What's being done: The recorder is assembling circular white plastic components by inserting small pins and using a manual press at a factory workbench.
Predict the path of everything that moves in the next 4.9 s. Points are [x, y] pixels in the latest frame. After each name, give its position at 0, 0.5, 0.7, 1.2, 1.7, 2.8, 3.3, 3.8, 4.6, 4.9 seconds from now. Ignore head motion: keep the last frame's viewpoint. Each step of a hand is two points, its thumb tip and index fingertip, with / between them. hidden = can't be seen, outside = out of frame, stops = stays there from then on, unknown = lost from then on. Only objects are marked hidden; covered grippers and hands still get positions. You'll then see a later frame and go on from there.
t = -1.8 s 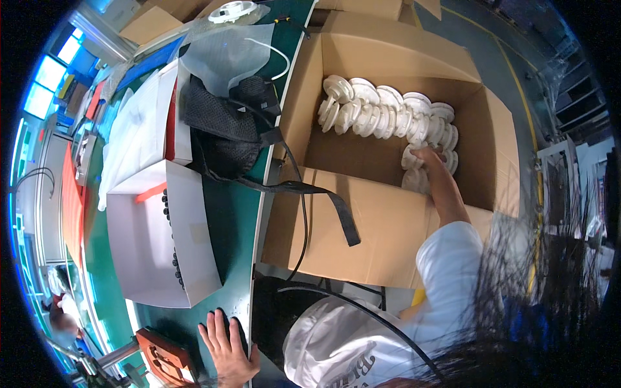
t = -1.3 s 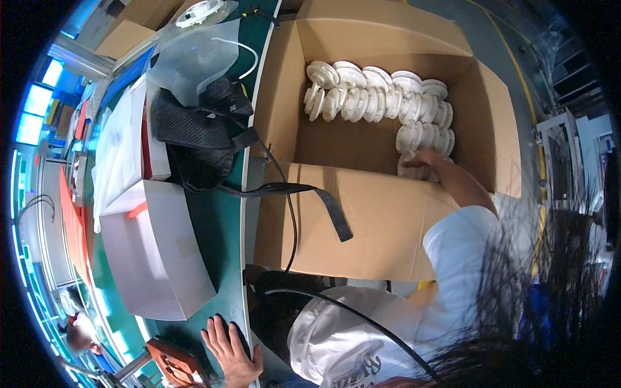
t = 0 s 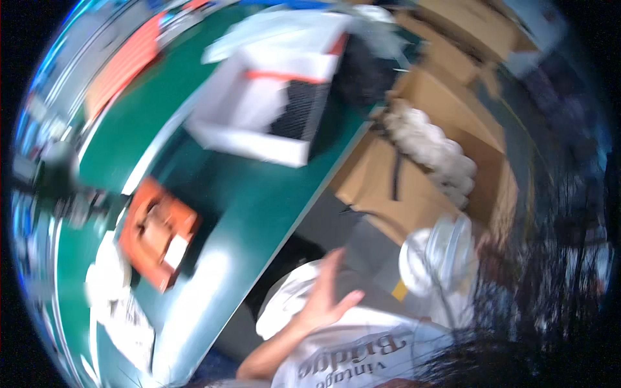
white plastic disc with hub: [419, 262] [287, 335] [269, 343] [150, 377] [153, 373] [180, 319] stops
pair of white plastic discs: [451, 252] [316, 336] [276, 330] [106, 323] [110, 315] [106, 325] stops
small metal pin: hidden hidden hidden hidden hidden hidden hidden hidden [130, 320] [140, 299]
left hand: [361, 295]/[339, 253] [288, 343]/[268, 325] [265, 350]/[252, 340] outside/[149, 385] [154, 386]/[151, 381] [151, 315]/[149, 313] [148, 313]/[144, 309] [140, 309]/[137, 306] [122, 319]/[119, 314] [132, 323]/[137, 326]
right hand: [470, 181]/[459, 172] [318, 334]/[288, 328] [281, 329]/[246, 326] [92, 310]/[92, 304] [101, 314]/[101, 296] [167, 292]/[154, 289] [165, 307]/[161, 298] [162, 308]/[157, 301] [149, 305]/[150, 304] [144, 301]/[143, 302]

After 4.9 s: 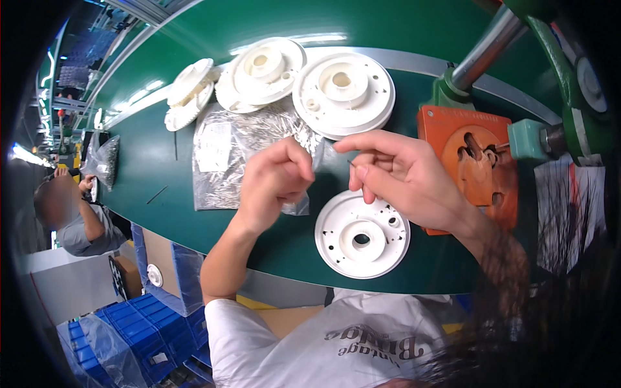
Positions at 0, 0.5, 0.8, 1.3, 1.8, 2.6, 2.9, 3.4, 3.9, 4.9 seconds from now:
small metal pin: [352, 164] [379, 216] hidden hidden hidden hidden hidden hidden hidden hidden
small metal pin: hidden hidden hidden hidden hidden hidden hidden [359, 185] [350, 204] [373, 220]
left hand: [286, 167]/[291, 179] [351, 245]/[351, 186] [349, 241]/[345, 188] [350, 237]/[345, 186] [350, 236]/[345, 187] [288, 179]/[342, 131] [284, 170]/[348, 135] [336, 186]/[342, 155] [344, 205]/[342, 195] [347, 210]/[334, 195]
right hand: [360, 176]/[346, 170] [396, 223]/[386, 219] [395, 219]/[391, 214] [399, 215]/[392, 206] [394, 213]/[390, 205] [348, 206]/[330, 192] [344, 199]/[330, 193] [356, 188]/[364, 172] [350, 201]/[351, 195] [395, 226]/[381, 220]

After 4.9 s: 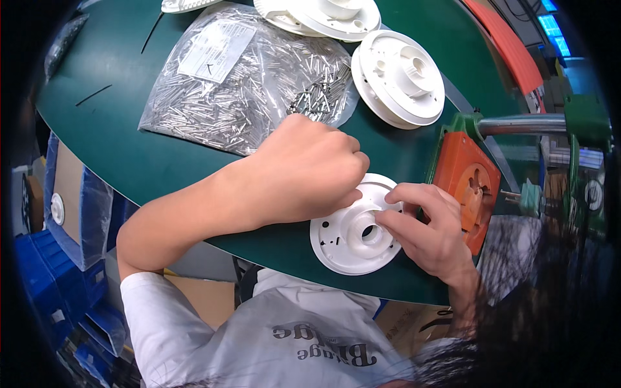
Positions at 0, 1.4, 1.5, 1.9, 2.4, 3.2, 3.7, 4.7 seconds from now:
white plastic disc with hub: [361, 226] [375, 238] [388, 255] [467, 210] [464, 216] [467, 207] [467, 205] [458, 200]
left hand: [343, 192]/[337, 171] [346, 257]/[396, 220] [359, 264]/[413, 226] [447, 218]/[475, 177] [449, 231]/[478, 187] [452, 220]/[470, 178] [455, 218]/[469, 177] [442, 211]/[460, 169]
right hand: [391, 225]/[388, 216] [440, 281]/[451, 282] [445, 282]/[457, 283] [457, 256]/[479, 246] [451, 252]/[471, 240] unknown

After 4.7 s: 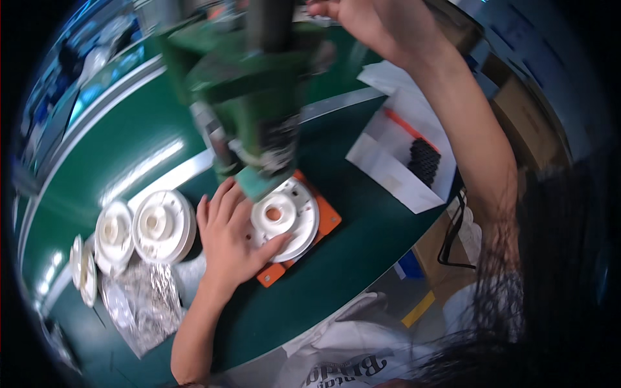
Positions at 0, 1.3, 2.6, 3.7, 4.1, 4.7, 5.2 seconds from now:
white plastic disc with hub: [278, 218] [283, 211] [279, 229] [135, 147] [116, 165] stops
left hand: [283, 236]/[257, 198] [288, 232]/[264, 191] [282, 259]/[269, 205] [144, 145]/[118, 155] [170, 234]/[156, 184] [193, 301]/[191, 285] [162, 276]/[160, 274]
right hand: outside [426, 110]/[416, 104] [319, 217]/[313, 210] [531, 270]/[533, 252] [528, 268]/[528, 254] [533, 287]/[533, 278] [430, 282]/[428, 284]

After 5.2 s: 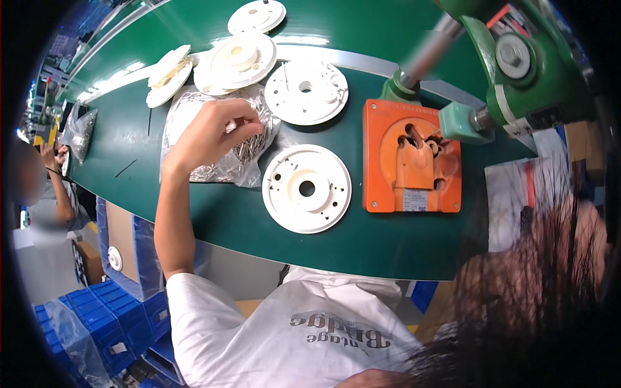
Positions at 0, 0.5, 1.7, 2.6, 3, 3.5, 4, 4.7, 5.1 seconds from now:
small metal pin: hidden [324, 190] [328, 165] [314, 194] [343, 176] [338, 183] [321, 188] [327, 199] [330, 195]
left hand: [256, 129]/[254, 127] [318, 192]/[318, 191] [279, 142]/[287, 134] [310, 201]/[306, 202] [298, 204]/[309, 176] [324, 198]/[300, 180] [315, 207]/[315, 193] [311, 219]/[297, 167] [312, 221]/[295, 166]
right hand: [532, 296]/[538, 294] [331, 195]/[323, 186] [339, 166]/[330, 146] [321, 195]/[317, 186] [343, 175]/[352, 165] [345, 184]/[351, 175] [316, 196]/[324, 188] [336, 203]/[336, 198] [341, 195]/[338, 193]

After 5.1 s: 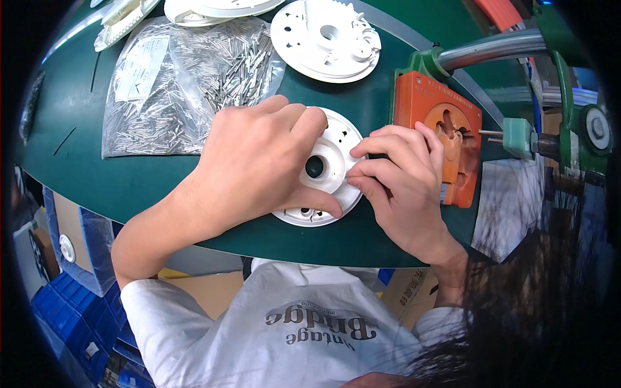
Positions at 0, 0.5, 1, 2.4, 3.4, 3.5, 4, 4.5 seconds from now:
white plastic disc with hub: [313, 167] [314, 163] [313, 164] [316, 168] [320, 172] [322, 173] [322, 177] [326, 166]
small metal pin: [345, 177] [348, 187] hidden [354, 165] [349, 166] [348, 167] [351, 173] hidden
left hand: [320, 208]/[308, 134] [311, 203]/[299, 137] [318, 202]/[298, 141] [334, 183]/[349, 146] [301, 129]/[286, 113] [303, 133]/[288, 117] [309, 145]/[283, 134] [314, 159]/[290, 109]
right hand: [358, 177]/[359, 176] [356, 190]/[361, 188] [355, 178]/[361, 174] [366, 167]/[368, 164] [358, 176]/[362, 174] [357, 179]/[363, 177] [362, 190]/[363, 183] [375, 179]/[381, 155]

